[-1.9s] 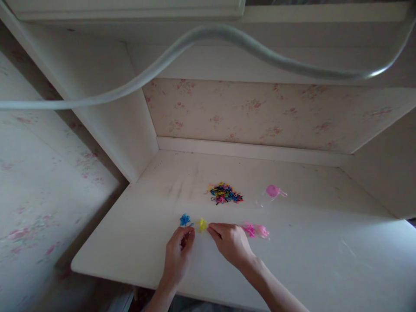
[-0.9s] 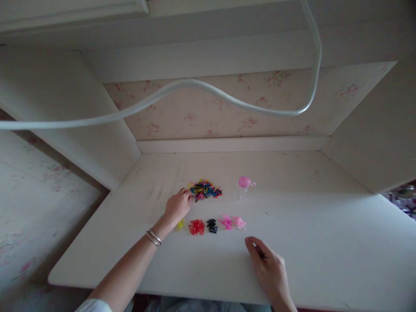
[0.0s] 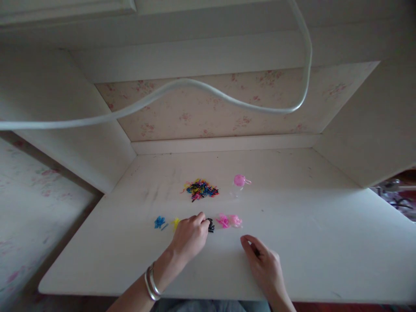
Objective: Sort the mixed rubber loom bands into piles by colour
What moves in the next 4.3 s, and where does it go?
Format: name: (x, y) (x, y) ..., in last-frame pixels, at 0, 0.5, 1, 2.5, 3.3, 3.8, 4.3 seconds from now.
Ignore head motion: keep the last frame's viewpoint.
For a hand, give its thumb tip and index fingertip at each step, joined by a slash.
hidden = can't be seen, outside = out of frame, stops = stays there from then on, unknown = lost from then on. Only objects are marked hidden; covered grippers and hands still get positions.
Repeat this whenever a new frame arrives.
black loom band: hidden hidden hidden (212, 192) (213, 197) (213, 198) (209, 209)
left hand: (205, 225)/(205, 231) (174, 236)/(176, 232) (155, 244)/(158, 241) (160, 248)/(163, 244) stops
right hand: (243, 241)/(241, 243) (241, 240)/(239, 244) (218, 208)/(217, 210) (214, 194)/(214, 195) (215, 198)/(216, 198) (216, 197)/(214, 200) (213, 212)/(212, 213)

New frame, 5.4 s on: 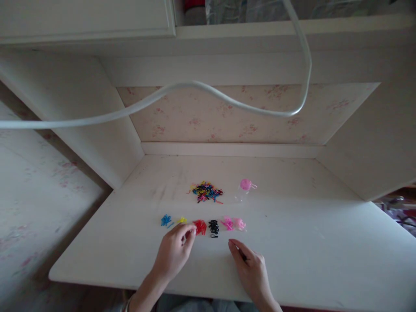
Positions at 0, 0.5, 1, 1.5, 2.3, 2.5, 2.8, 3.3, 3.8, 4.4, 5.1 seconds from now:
red loom band: (219, 202) (221, 203) (221, 203) (208, 211) (196, 228) hidden hidden hidden hidden hidden hidden
red loom band: hidden hidden hidden hidden hidden hidden hidden (214, 200) (217, 201) (191, 224) hidden
left hand: (193, 231)/(196, 230) (221, 206)/(223, 205) (220, 203)/(220, 203) (207, 211)/(207, 214) (191, 234)/(196, 231) (183, 242)/(187, 238) (175, 243)/(178, 240) (176, 245)/(181, 241) (177, 246)/(183, 242) (178, 247)/(183, 243) (182, 243)/(186, 240)
right hand: (231, 245)/(227, 245) (222, 256)/(218, 257) (224, 254)/(220, 258) (224, 255)/(220, 260) (221, 245)/(216, 245) (224, 235)/(220, 239) (220, 208)/(219, 208) (216, 200)/(216, 204) (220, 201)/(219, 205) (196, 227)/(196, 229) (239, 236)/(239, 239)

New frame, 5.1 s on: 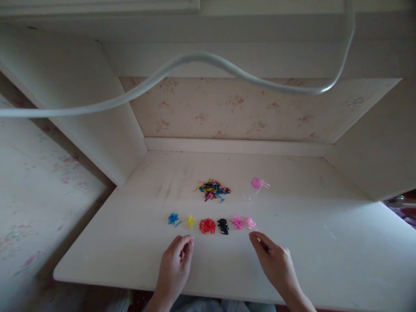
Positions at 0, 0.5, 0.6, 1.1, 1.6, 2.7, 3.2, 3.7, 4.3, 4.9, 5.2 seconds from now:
red loom band: hidden hidden hidden (231, 188) (233, 188) (207, 224) (206, 225) hidden hidden hidden hidden
red loom band: hidden hidden hidden hidden hidden hidden hidden hidden (191, 192) (197, 190) (205, 210)
left hand: (193, 243)/(196, 239) (222, 208)/(221, 211) (227, 205)/(226, 206) (231, 190)/(230, 191) (233, 187)/(232, 189) (206, 226)/(204, 226) (204, 228)/(204, 227) (174, 239)/(176, 240) (176, 240)/(178, 244) (177, 242)/(180, 245) (179, 242)/(181, 247)
right hand: (252, 237)/(250, 239) (270, 238)/(264, 239) (270, 237)/(264, 239) (271, 236)/(263, 238) (271, 236)/(263, 237) (266, 237)/(262, 239) (265, 236)/(262, 238) (235, 223)/(234, 226) (193, 191)/(197, 191) (198, 189)/(200, 193) (207, 208)/(207, 213)

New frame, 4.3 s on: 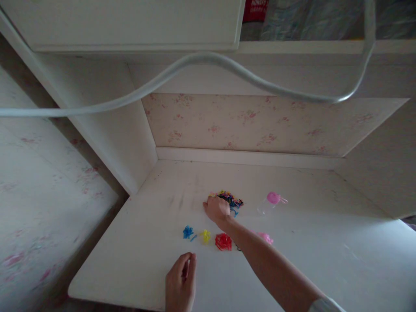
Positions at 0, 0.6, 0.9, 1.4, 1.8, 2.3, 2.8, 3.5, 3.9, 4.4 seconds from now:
red loom band: (205, 204) (212, 203) (222, 225) (228, 238) hidden hidden hidden hidden hidden hidden
left hand: (195, 257)/(196, 260) (197, 258)/(199, 262) (199, 259)/(199, 264) (200, 258)/(200, 262) (206, 255)/(206, 261) (222, 217)/(220, 218) (224, 210)/(223, 212) (223, 210)/(221, 209) (221, 210)/(219, 211) (221, 211)/(220, 213)
right hand: (207, 203)/(211, 203) (213, 202)/(215, 206) (225, 223)/(224, 228) (233, 238)/(232, 248) (293, 254)/(290, 253) (302, 260)/(297, 260) stops

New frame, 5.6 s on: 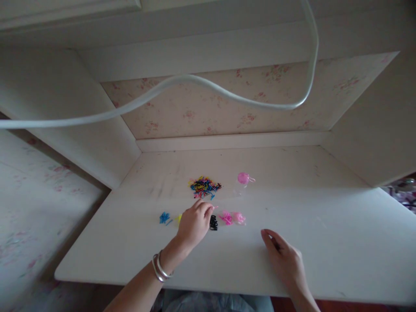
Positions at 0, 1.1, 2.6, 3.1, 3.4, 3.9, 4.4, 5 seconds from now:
left hand: (211, 207)/(213, 209) (173, 215)/(173, 216) (159, 227)/(163, 228) stops
right hand: (264, 234)/(262, 235) (263, 235)/(261, 236) (200, 197)/(202, 199) (207, 201)/(206, 200) (203, 202)/(203, 200) (203, 196)/(205, 196) (207, 195)/(206, 195) (208, 197)/(207, 199)

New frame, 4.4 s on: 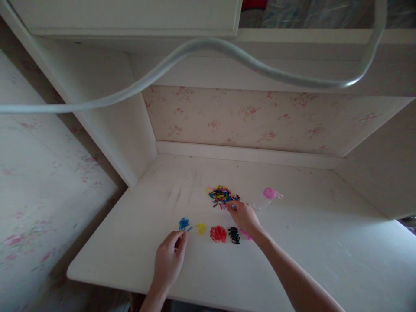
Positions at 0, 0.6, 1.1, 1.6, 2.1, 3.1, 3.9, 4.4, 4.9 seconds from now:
light pink loom band: hidden (227, 208) (238, 208) (260, 237) (257, 238) (265, 240) (262, 236) (265, 235) hidden
right hand: (229, 206)/(227, 205) (231, 207)/(228, 209) (241, 207)/(238, 207) (265, 245)/(259, 241) (265, 247)/(256, 239) (272, 245)/(265, 243) (267, 240)/(262, 240) (269, 240)/(264, 240) (278, 250)/(273, 250)

